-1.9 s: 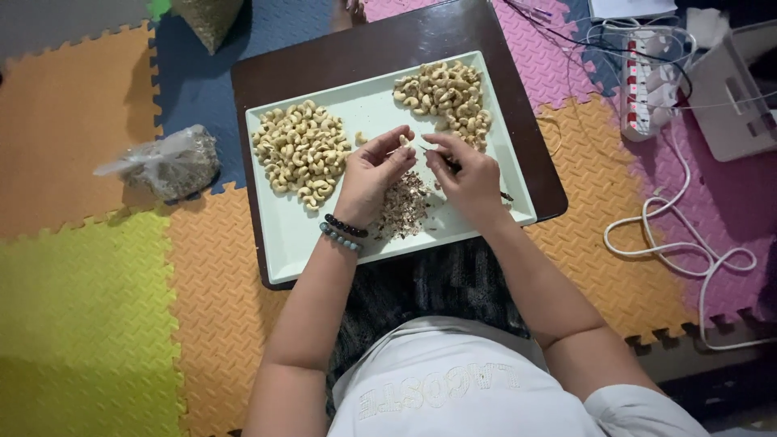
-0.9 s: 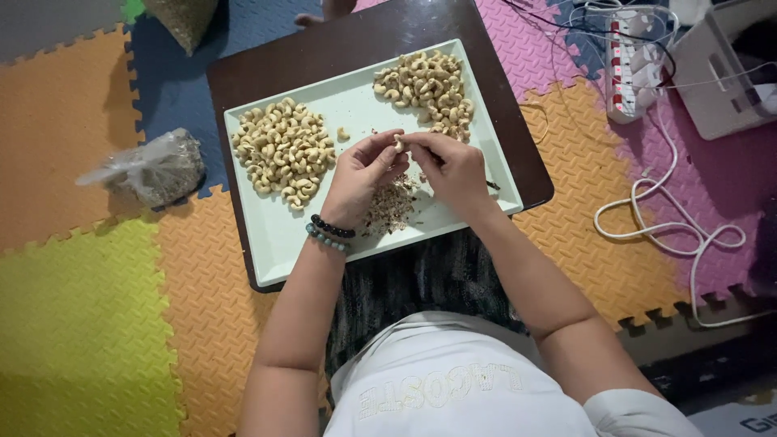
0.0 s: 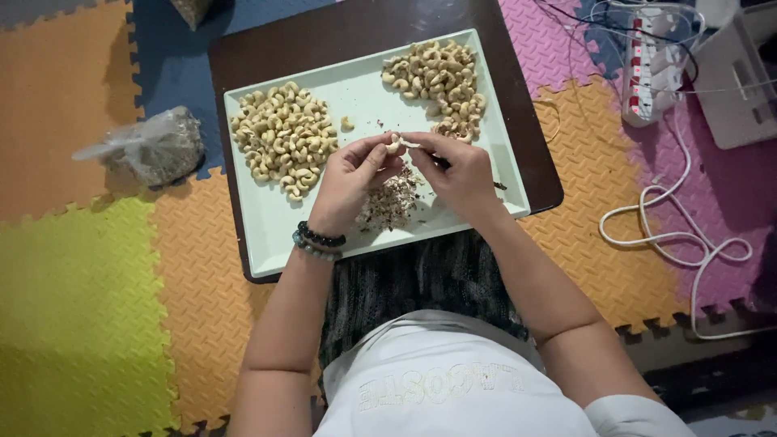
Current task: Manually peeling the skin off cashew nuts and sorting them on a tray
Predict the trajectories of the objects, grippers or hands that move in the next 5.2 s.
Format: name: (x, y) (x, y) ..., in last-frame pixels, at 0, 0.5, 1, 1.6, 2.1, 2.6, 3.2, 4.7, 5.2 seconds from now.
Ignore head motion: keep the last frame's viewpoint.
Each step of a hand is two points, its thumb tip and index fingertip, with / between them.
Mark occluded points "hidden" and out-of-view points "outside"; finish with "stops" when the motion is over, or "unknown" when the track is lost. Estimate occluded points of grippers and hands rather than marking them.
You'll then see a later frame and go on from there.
small black-handled knife: (446, 164) (443, 176) (431, 187) (439, 196) (429, 197) (421, 199) (424, 196) (469, 193) (472, 191)
cashew nut: (393, 147) (385, 168) (380, 173) (383, 175) (375, 183) (371, 192) (370, 196) hidden hidden
left hand: (380, 147)/(390, 138) (379, 170)/(385, 160) (373, 180)/(376, 168) (389, 187)/(375, 168) (373, 183)/(368, 166) (364, 187)/(366, 175) (364, 191)/(366, 181) (443, 132)/(450, 121) (382, 171)/(382, 155)
right hand: (414, 148)/(407, 136) (401, 167)/(391, 159) (398, 171)/(388, 164) (406, 185)/(400, 171) (397, 183)/(387, 177) (385, 188)/(372, 182) (385, 191)/(376, 185) (438, 190)/(430, 176) (440, 176)/(433, 166)

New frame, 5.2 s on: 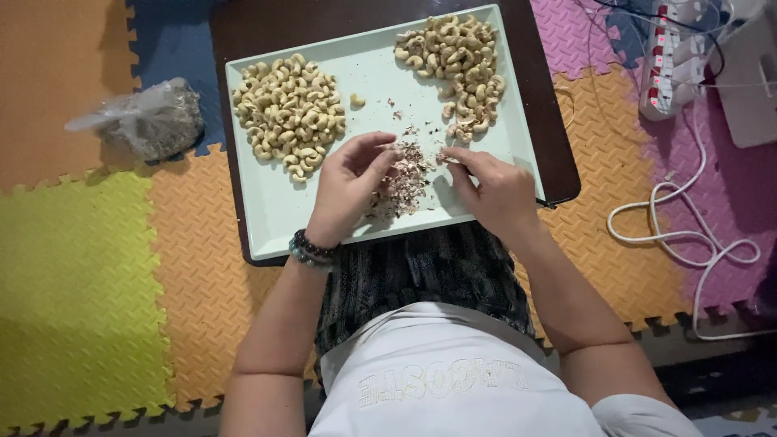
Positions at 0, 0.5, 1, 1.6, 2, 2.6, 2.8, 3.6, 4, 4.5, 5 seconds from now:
small black-handled knife: (484, 181) (446, 182) (430, 179) (431, 179) (429, 187) (428, 190) (426, 188) (420, 182) (419, 183) (431, 178) (425, 177)
cashew nut: (391, 148) (382, 159) (380, 161) (381, 167) (381, 166) (378, 166) (376, 160) (372, 161) (374, 162) stops
left hand: (392, 155)/(393, 137) (381, 167)/(373, 154) (383, 174)/(373, 150) (388, 181)/(378, 159) (387, 179)/(375, 158) (386, 174)/(380, 155) (379, 166)/(376, 152) (374, 169)/(365, 142) (372, 173)/(368, 149) (368, 174)/(370, 159) (375, 175)/(373, 156)
right hand: (452, 163)/(445, 151) (410, 170)/(401, 155) (391, 173)/(380, 150) (395, 164)/(385, 156) (395, 177)/(384, 166) (394, 173)/(382, 168) (392, 167)/(378, 160) (386, 171)/(378, 152) (380, 167)/(368, 145) (388, 169)/(369, 157) (391, 161)/(376, 146)

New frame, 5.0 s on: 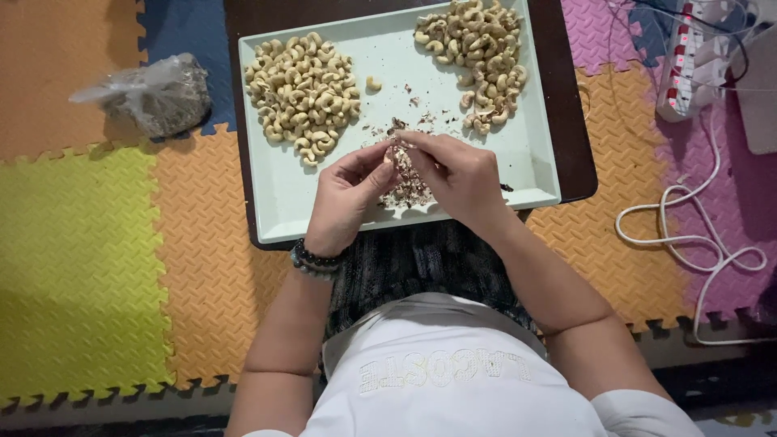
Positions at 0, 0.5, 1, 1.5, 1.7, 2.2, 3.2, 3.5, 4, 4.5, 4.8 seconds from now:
right hand: (412, 149)/(398, 133) (404, 163)/(393, 148) (411, 155)/(400, 144) (406, 163)/(396, 151) (408, 156)/(399, 149) (408, 161)/(395, 152) (406, 162)/(398, 151) (411, 161)/(399, 150) (406, 162)/(398, 154) (414, 152)/(403, 144) (404, 162)/(395, 152)

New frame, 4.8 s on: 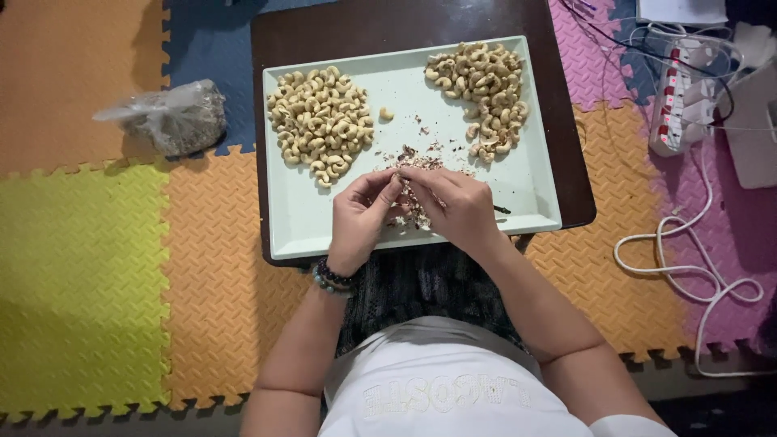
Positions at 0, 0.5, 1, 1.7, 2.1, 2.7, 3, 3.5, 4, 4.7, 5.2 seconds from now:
left hand: (397, 183)/(398, 173) (402, 186)/(397, 171) (401, 186)/(398, 172) (403, 187)/(398, 174) (401, 186)/(398, 174) (405, 189)/(400, 177) (402, 188)/(399, 176) (402, 189)/(397, 170) (403, 188)/(401, 170) (390, 176)/(390, 159) (393, 177)/(390, 174)
right hand: (412, 182)/(403, 172) (413, 182)/(404, 171) (412, 182)/(405, 172) (413, 182)/(406, 174) (415, 181)/(405, 173) (418, 178)/(410, 172) (414, 182)/(406, 174) (414, 182)/(405, 171) (411, 186)/(406, 178) (430, 167)/(425, 146) (410, 182)/(401, 171)

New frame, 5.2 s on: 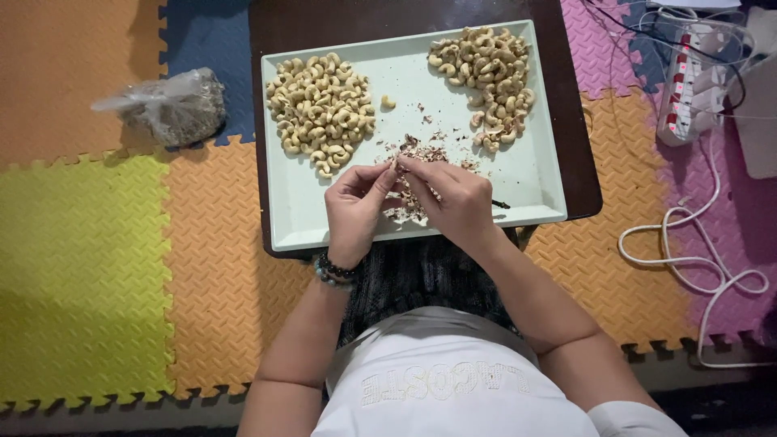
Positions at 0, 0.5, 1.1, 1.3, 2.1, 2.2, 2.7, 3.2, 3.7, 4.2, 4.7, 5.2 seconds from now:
small black-handled knife: (449, 186) (451, 186) (446, 186) (446, 187) (446, 184) (446, 184) (450, 180) (452, 175) (443, 184) (432, 186) (440, 179) (432, 187)
cashew nut: (396, 164) (397, 167) (399, 164) (399, 165) (401, 166) (401, 165) (402, 168) (390, 162) (390, 162) (383, 160) stops
left hand: (393, 169)/(390, 166) (399, 172)/(394, 170) (396, 171)/(391, 167) (398, 172)/(391, 168) (398, 173)/(394, 166) (400, 173)/(396, 166) (396, 175)/(396, 168) (384, 166)/(386, 145) (387, 172)/(383, 153) (379, 167)/(379, 151) (378, 167)/(380, 150) (378, 172)/(375, 159)
right hand: (410, 174)/(401, 163) (415, 167)/(403, 158) (412, 167)/(403, 158) (413, 167)/(403, 159) (413, 161)/(404, 156) (414, 160)/(405, 154) (417, 164)/(408, 158) (422, 162)/(412, 132) (411, 172)/(403, 150) (401, 170)/(389, 159) (406, 161)/(396, 147) (396, 170)/(388, 159)

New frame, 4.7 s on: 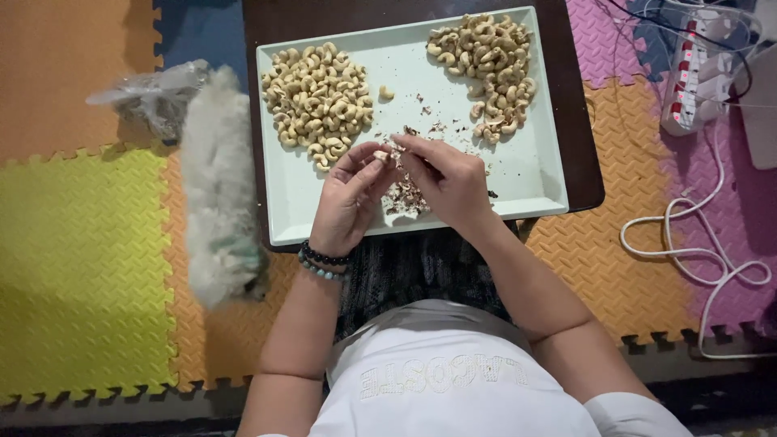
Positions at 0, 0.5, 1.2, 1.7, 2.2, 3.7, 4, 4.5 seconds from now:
left hand: (377, 162)/(379, 144) (378, 167)/(374, 154) (381, 168)/(376, 156) (390, 171)/(380, 152) (382, 168)/(382, 150) stops
right hand: (405, 155)/(395, 141) (395, 164)/(387, 153) (404, 161)/(397, 145) (397, 164)/(391, 154) stops

